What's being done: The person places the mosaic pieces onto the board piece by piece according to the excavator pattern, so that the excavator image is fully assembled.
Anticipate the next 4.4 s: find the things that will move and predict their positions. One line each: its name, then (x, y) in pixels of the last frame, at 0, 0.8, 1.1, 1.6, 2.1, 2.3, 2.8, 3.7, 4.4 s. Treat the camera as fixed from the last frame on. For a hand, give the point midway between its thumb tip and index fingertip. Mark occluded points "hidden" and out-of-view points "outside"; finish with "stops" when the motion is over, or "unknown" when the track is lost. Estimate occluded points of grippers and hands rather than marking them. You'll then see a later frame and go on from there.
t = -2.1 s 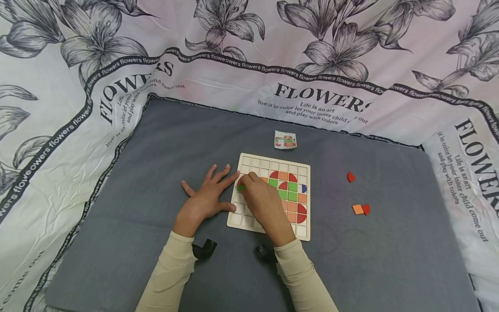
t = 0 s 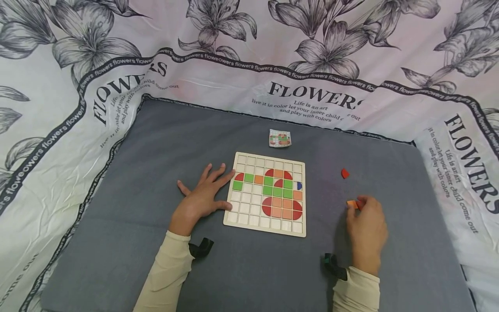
orange square tile: (352, 205) (344, 201) (334, 193) (291, 182) (251, 189) (242, 194) (237, 194) stops
right hand: (357, 201) (349, 199) (338, 192) (296, 181) (254, 190) (247, 193) (241, 194) (240, 194) (308, 174)

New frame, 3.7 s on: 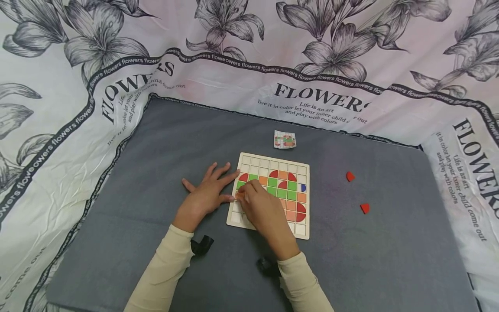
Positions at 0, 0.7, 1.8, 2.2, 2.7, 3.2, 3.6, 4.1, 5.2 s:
red quarter-circle tile: (350, 176) (350, 176) (349, 176) (348, 175) (341, 175) (311, 170) (277, 183) (247, 201) (238, 206)
right hand: (244, 194) (312, 175) (354, 177) (350, 176) (345, 175) (314, 173) (281, 184) (252, 201) (241, 208)

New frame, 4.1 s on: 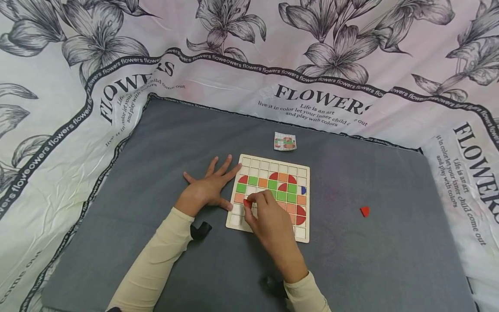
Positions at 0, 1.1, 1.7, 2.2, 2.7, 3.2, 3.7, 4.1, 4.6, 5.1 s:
red quarter-circle tile: (247, 203) (237, 208) stops
right hand: (252, 203) (241, 210) (240, 209) (242, 207) (252, 203) (312, 193) (361, 202) (370, 209) (367, 209) (367, 214)

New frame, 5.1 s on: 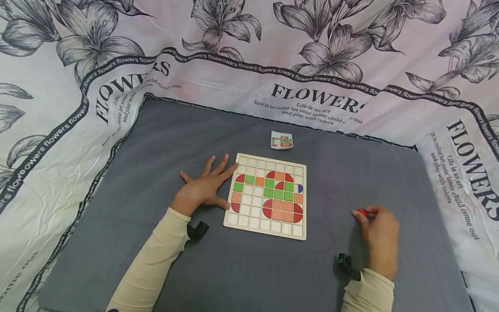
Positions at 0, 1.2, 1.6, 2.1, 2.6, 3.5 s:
red quarter-circle tile: (363, 212) (294, 196) (257, 199) (244, 206) stops
right hand: (363, 212) (300, 193) (263, 198) (250, 205) stops

